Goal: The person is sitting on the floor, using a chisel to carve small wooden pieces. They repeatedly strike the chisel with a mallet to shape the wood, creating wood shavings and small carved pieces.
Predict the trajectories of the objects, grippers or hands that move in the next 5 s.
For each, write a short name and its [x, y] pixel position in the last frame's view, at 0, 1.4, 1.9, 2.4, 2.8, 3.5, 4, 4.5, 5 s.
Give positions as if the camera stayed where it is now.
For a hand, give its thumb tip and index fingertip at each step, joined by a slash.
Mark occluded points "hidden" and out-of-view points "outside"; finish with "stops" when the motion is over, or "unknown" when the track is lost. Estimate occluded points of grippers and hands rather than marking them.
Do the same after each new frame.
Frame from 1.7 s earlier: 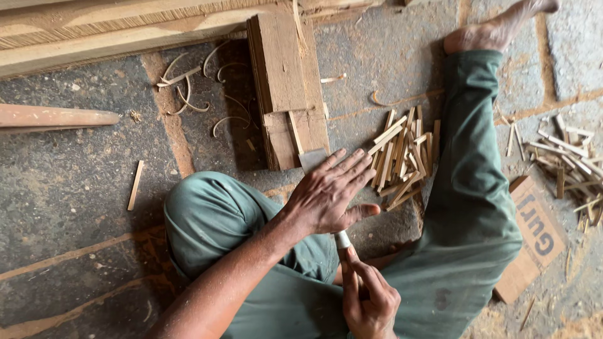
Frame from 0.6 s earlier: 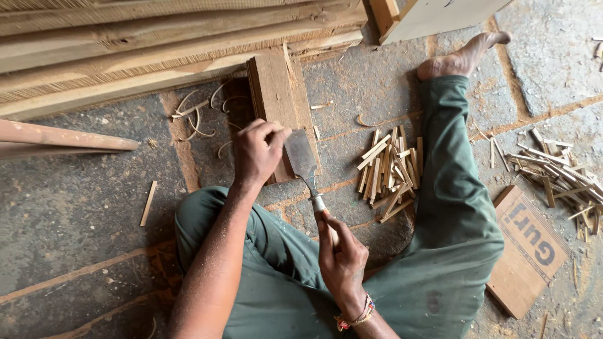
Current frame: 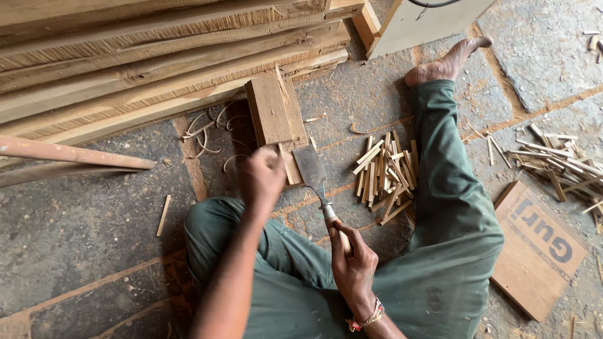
wide chisel with wooden handle: [325, 203] [321, 205] [323, 207] [331, 219] [330, 252] [325, 256] [313, 216] [301, 205] [328, 208]
thin wooden strip: [285, 165] [275, 156] [281, 167] [278, 161] [278, 161] [278, 161] [278, 161] [280, 158] [281, 156]
left hand: [282, 156]/[273, 158] [272, 165]/[275, 167] [281, 168]/[279, 165] [335, 195]/[329, 186] [352, 231]/[334, 231] [353, 235]/[349, 205] [338, 192]/[336, 163] [279, 162]/[277, 156] [289, 162]/[278, 163]
right hand: [335, 232]/[337, 222] [329, 235]/[332, 226] [330, 235]/[334, 226] [339, 251]/[342, 232] [341, 289]/[344, 263] [333, 289]/[334, 274] [319, 242]/[319, 234] [305, 235]/[305, 227] [335, 240]/[337, 228]

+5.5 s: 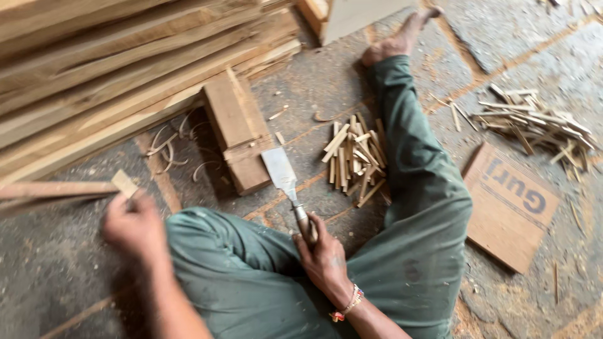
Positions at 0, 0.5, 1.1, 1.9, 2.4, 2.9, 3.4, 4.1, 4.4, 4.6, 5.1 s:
wide chisel with wooden handle: [295, 203] [288, 206] [283, 207] [291, 211] [291, 204] [295, 206] [295, 209] [293, 207] [301, 205] stops
thin wooden strip: [124, 184] [150, 225] stops
thin wooden strip: hidden hidden hidden [329, 199] [331, 213] [316, 209] [284, 199] [249, 170] [251, 167] [253, 170] [251, 162]
left hand: [141, 196]/[137, 196] [202, 174]/[197, 172] [345, 184]/[342, 194] [316, 190]/[319, 192] [336, 219]/[327, 220] [318, 206]/[296, 186] [273, 190]/[271, 177] [249, 176]/[245, 163] [254, 180]/[258, 173] [256, 186]/[258, 178] [258, 173]/[254, 180]
right hand: [297, 237]/[310, 215] [289, 243]/[301, 219] [283, 247]/[291, 225] [294, 243]/[302, 228] [292, 246]/[299, 231] [298, 239]/[305, 214] [292, 240]/[304, 216] [293, 238]/[304, 218] [301, 237]/[313, 214] stops

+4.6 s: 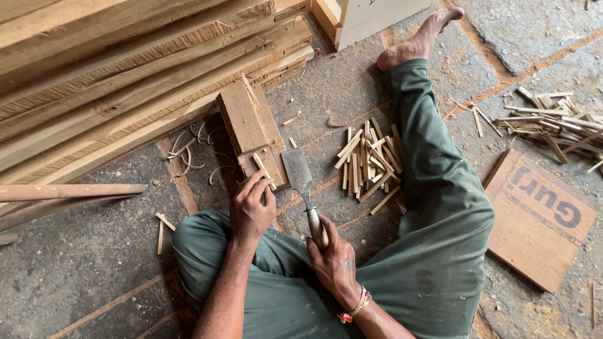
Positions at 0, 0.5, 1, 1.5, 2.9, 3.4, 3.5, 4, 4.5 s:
wide chisel with wooden handle: [310, 207] [309, 207] [311, 205] [320, 243] [312, 250] [305, 228] [301, 217] [292, 201] [310, 199]
left hand: [267, 187]/[269, 180] [268, 174]/[264, 181] [270, 168]/[265, 177] [339, 227]/[324, 215] [332, 225]/[332, 192] [324, 204]/[326, 167] [322, 196]/[324, 158] [273, 143]/[258, 135] [214, 149]/[208, 153]
right hand: [309, 239]/[321, 216] [308, 238]/[319, 214] [312, 239]/[324, 212] [326, 280]/[333, 250] [326, 285]/[322, 260] [318, 260]/[313, 241] [308, 244]/[305, 229] [303, 230]/[301, 215] [321, 229]/[320, 213]

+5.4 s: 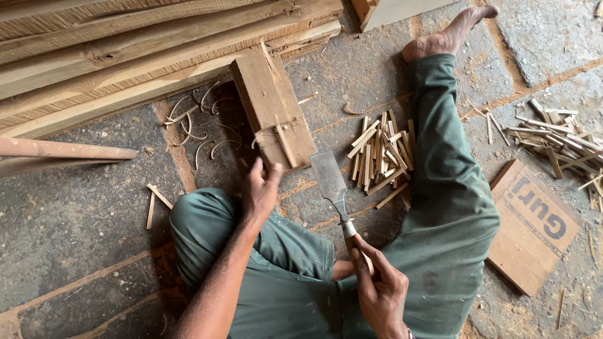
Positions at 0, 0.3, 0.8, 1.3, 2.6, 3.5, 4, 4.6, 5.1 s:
wide chisel with wooden handle: [345, 219] [353, 218] [355, 217] [352, 217] [345, 229] [320, 186] [312, 177] [331, 176] [330, 176]
thin wooden strip: [285, 146] [285, 146] [285, 146] [285, 146] [285, 146] [285, 146] [283, 139] [280, 131] [276, 130]
left hand: [279, 162]/[258, 157] [290, 174]/[262, 154] [283, 174]/[258, 147] [287, 175]/[257, 156] [374, 210]/[363, 177] [346, 159]/[341, 124] [270, 114]/[259, 123] [290, 139]/[280, 145] [277, 141]/[274, 144]
right hand: [358, 254]/[361, 235] [365, 252]/[368, 233] [369, 250]/[371, 231] [366, 252]/[368, 231] [359, 262]/[357, 247] [331, 208]/[331, 206] [325, 206]/[322, 196] [340, 202]/[340, 191] [337, 202]/[336, 192]

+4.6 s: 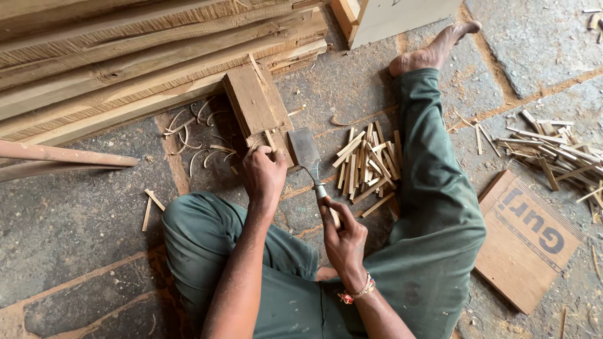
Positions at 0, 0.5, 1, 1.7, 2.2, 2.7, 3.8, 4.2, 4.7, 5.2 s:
wide chisel with wooden handle: [318, 185] [316, 184] [316, 186] [318, 185] [322, 235] [320, 231] [304, 193] [306, 190] [326, 230] [322, 232]
thin wooden strip: [270, 142] [268, 141] [272, 141] [273, 155] [263, 145] stops
left hand: [280, 150]/[272, 155] [269, 152]/[267, 155] [273, 151]/[270, 155] [263, 130]/[259, 140] [341, 211]/[326, 216] [339, 203]/[323, 210] [327, 167]/[327, 137] [325, 165]/[326, 129] [344, 215]/[333, 206] [342, 215]/[337, 203]
right hand: [325, 210]/[326, 200] [322, 210]/[323, 201] [322, 211]/[322, 201] [326, 212]/[326, 200] [334, 265]/[334, 245] [335, 265]/[335, 242] [314, 218]/[315, 214] [320, 213]/[320, 200] [341, 263]/[342, 243] [335, 262]/[335, 244]

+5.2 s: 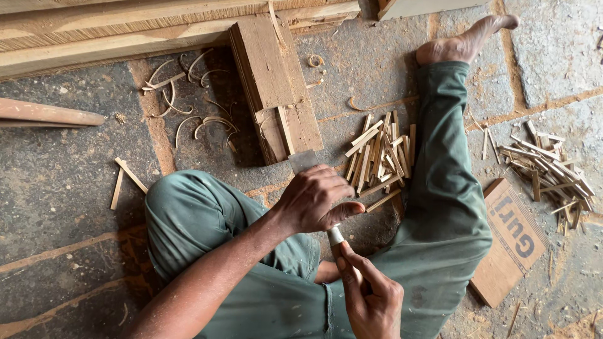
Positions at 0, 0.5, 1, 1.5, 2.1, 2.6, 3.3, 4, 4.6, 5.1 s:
wide chisel with wooden handle: [332, 229] [328, 230] [315, 185] [312, 175] [321, 174] [322, 176] [335, 232] [330, 231] [319, 206] [311, 190]
thin wooden strip: [285, 130] [285, 130] [285, 130] [280, 123] [275, 117] [269, 118] [282, 130] stops
left hand: [359, 216]/[346, 197] [354, 206]/[357, 165] [342, 165]/[344, 128] [327, 140]/[324, 108] [276, 126]/[270, 131] [270, 130]/[268, 135] [364, 216]/[343, 207] [361, 211]/[354, 179] [348, 182]/[347, 137] [339, 165]/[341, 118]
right hand: [343, 263]/[345, 244] [340, 265]/[340, 255] [323, 213]/[324, 216] [319, 200]/[320, 190] [329, 206]/[330, 193] [329, 207]/[330, 195] [345, 266]/[349, 246] [339, 268]/[339, 256] [329, 236]/[329, 230] [318, 218]/[320, 218]

